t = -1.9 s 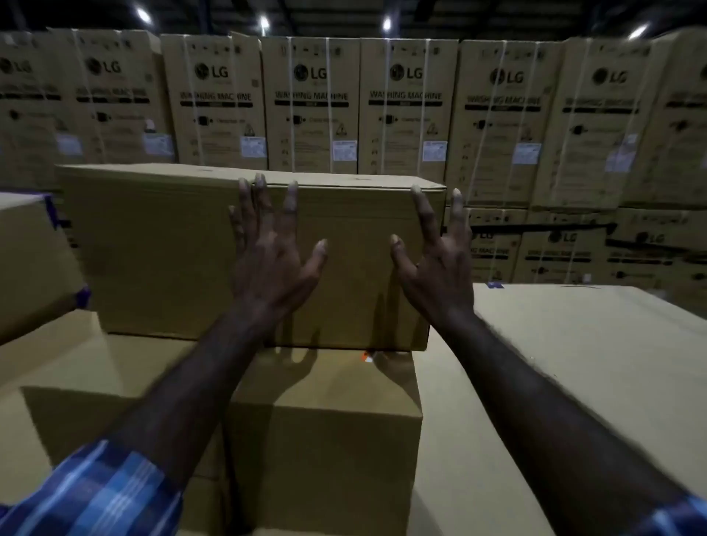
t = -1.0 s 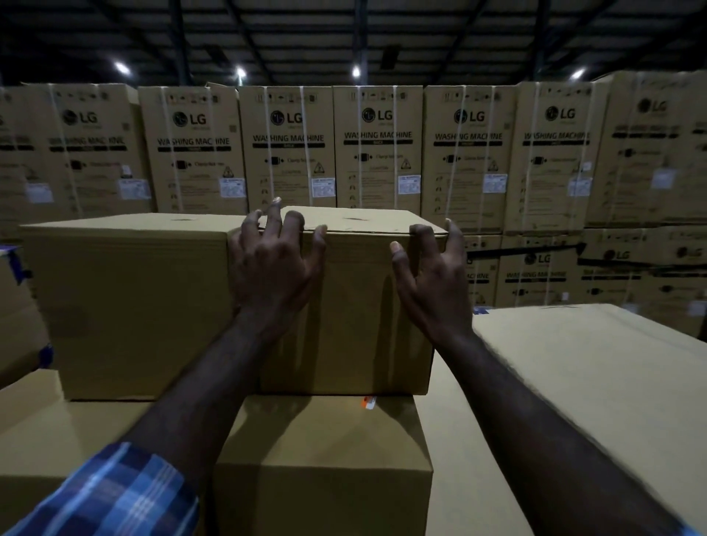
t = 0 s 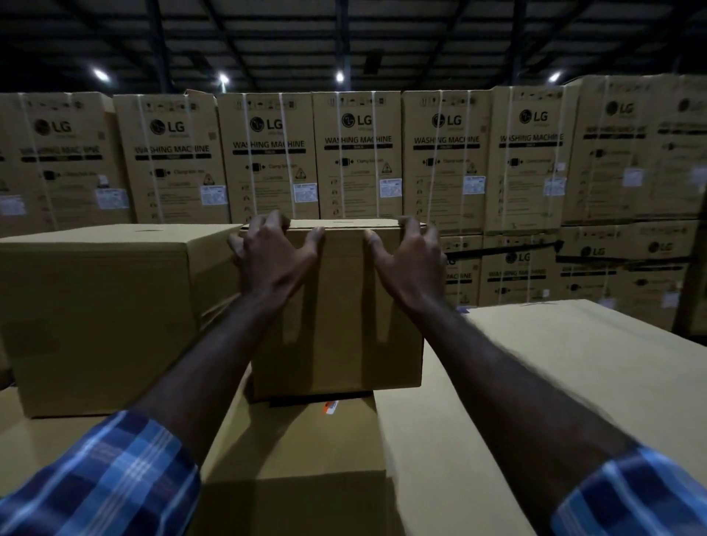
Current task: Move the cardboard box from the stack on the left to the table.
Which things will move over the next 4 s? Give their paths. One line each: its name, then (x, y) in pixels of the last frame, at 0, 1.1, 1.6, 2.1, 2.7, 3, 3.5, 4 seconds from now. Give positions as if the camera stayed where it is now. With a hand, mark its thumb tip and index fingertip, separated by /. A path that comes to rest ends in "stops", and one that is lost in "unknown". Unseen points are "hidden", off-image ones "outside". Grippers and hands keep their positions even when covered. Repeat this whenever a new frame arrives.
small cardboard box with stapled edge: (338, 309) (651, 433) (648, 456) (653, 457) (628, 445) (619, 441) (619, 438) (628, 434)
orange and white label: (598, 392) (598, 392) (598, 392) (598, 392) (598, 392) (598, 392) (579, 391) (588, 395)
left hand: (320, 226)/(288, 225) (615, 359)/(563, 347) (635, 443)/(589, 432) (644, 448)/(602, 443) (613, 420)/(593, 423) (606, 411)/(571, 392) (599, 401)/(552, 380) (599, 400)/(551, 373)
right hand: (370, 230)/(403, 217) (669, 363)/(676, 336) (697, 441)/(689, 414) (704, 441)/(696, 427) (673, 426)/(679, 423) (642, 409)/(624, 394) (588, 390)/(563, 385) (589, 388)/(569, 384)

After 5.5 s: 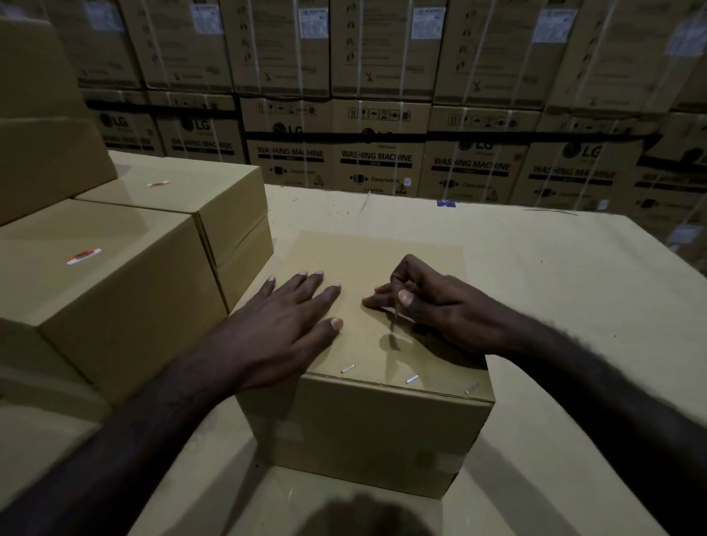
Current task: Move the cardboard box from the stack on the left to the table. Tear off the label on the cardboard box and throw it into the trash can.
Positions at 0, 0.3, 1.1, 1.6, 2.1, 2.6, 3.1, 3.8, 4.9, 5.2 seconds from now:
small cardboard box with stapled edge: (370, 367) (371, 367) (369, 368) (377, 387) (370, 433) stops
orange and white label: (395, 315) (396, 320) (374, 348) (446, 316) outside hidden hidden hidden hidden hidden
left hand: (338, 320)/(343, 278) (334, 320)/(341, 276) (334, 324)/(339, 278) (385, 330)/(378, 280) outside/(689, 455) unknown
right hand: (395, 295)/(392, 298) (391, 295)/(395, 305) (373, 313)/(372, 321) (475, 306)/(473, 308) outside unknown

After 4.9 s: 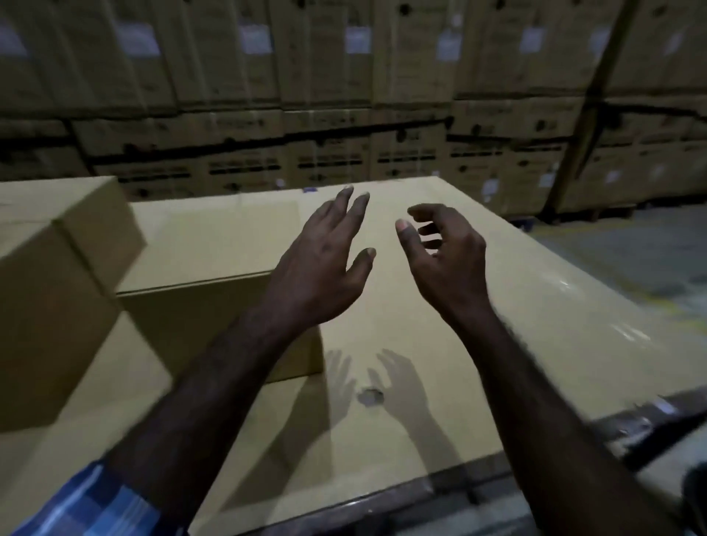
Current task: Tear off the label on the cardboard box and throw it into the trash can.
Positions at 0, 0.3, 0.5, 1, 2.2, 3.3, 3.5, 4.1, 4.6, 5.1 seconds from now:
small cardboard box with stapled edge: (215, 290) (215, 290) (221, 293) (265, 277) (504, 223) stops
left hand: (372, 250)/(364, 189) (215, 247)/(196, 197) (180, 269)/(158, 250) (228, 240)/(199, 239) (518, 197)/(500, 187) (456, 163)/(437, 140) (376, 153)/(354, 121) outside outside outside
right hand: (403, 220)/(409, 212) (280, 229)/(294, 217) (262, 250)/(283, 233) (299, 236)/(316, 218) (562, 189)/(562, 178) (471, 147)/(473, 142) (396, 141)/(403, 131) outside outside outside

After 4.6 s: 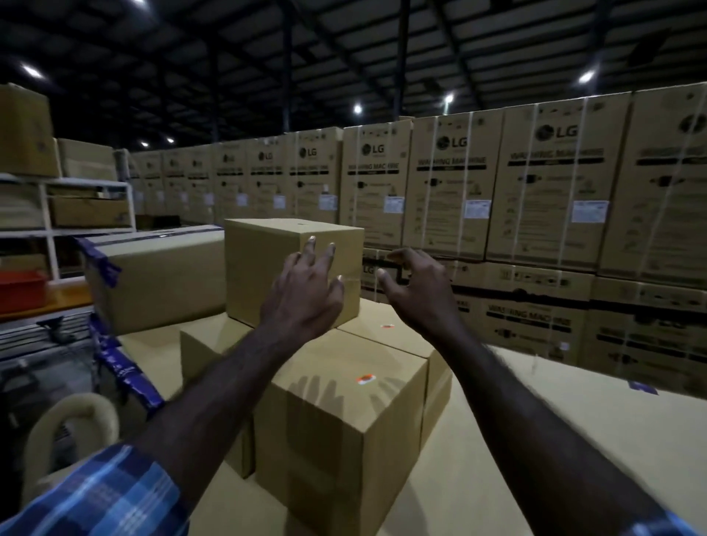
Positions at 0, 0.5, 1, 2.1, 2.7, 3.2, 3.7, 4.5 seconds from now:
small plain cardboard box: (285, 269) (285, 269) (299, 288) (378, 250) (651, 358) outside outside outside
left hand: (341, 275)/(330, 238) (264, 233)/(256, 210) (244, 218)/(245, 217) (318, 184)/(315, 180) (607, 252)/(572, 240) outside outside outside
right hand: (379, 270)/(388, 254) (298, 244)/(312, 231) (283, 221)/(297, 226) (380, 191)/(390, 196) outside outside outside outside

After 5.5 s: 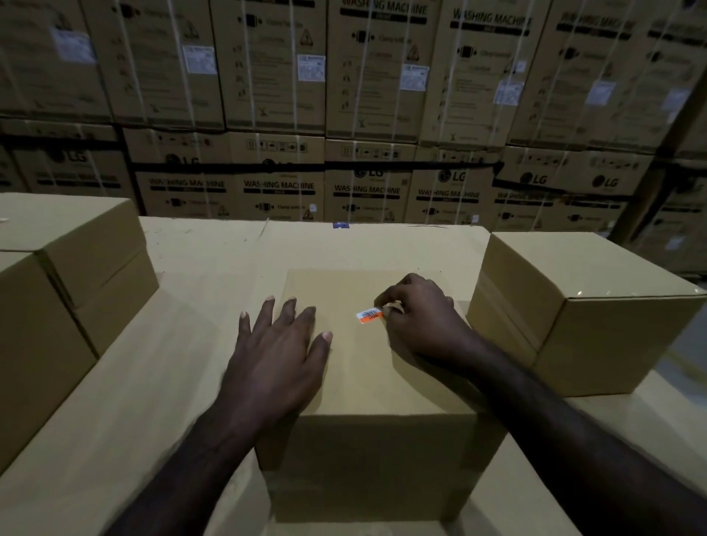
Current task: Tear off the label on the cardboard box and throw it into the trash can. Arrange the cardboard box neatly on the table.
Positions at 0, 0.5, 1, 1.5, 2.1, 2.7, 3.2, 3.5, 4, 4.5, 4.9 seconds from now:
small plain cardboard box: (370, 398) (385, 396) (383, 395) (383, 397) (386, 402) (536, 462) stops
orange and white label: (369, 315) (369, 315) (370, 322) (357, 344) (407, 298) outside outside outside outside outside outside
left hand: (327, 329)/(316, 300) (332, 329)/(322, 301) (322, 330)/(319, 301) (321, 329)/(319, 303) (337, 319)/(334, 284) (668, 431)/(664, 381) outside outside outside outside outside
right hand: (387, 305)/(372, 302) (379, 299)/(376, 299) (379, 303)/(375, 306) (367, 322)/(363, 330) (416, 284)/(414, 284) outside outside outside outside outside outside

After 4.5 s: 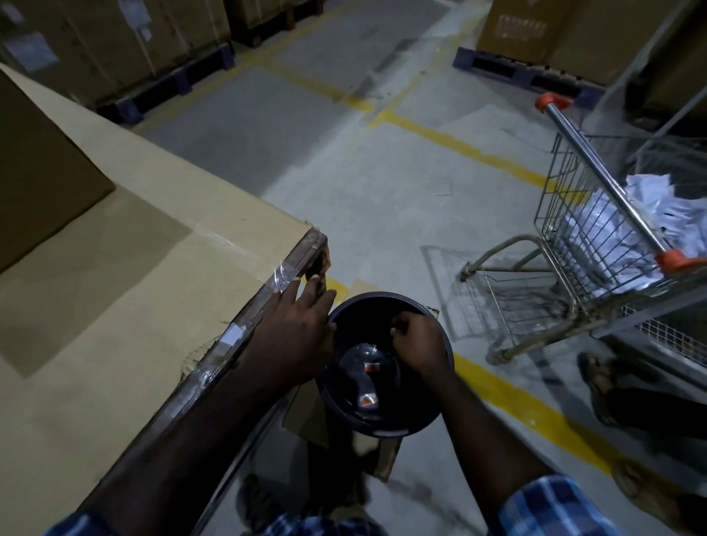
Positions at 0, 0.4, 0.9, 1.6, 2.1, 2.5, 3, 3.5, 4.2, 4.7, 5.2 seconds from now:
left hand: (330, 328)/(325, 304) (287, 287)/(284, 238) unknown
right hand: (397, 330)/(393, 325) (336, 230)/(338, 223) unknown

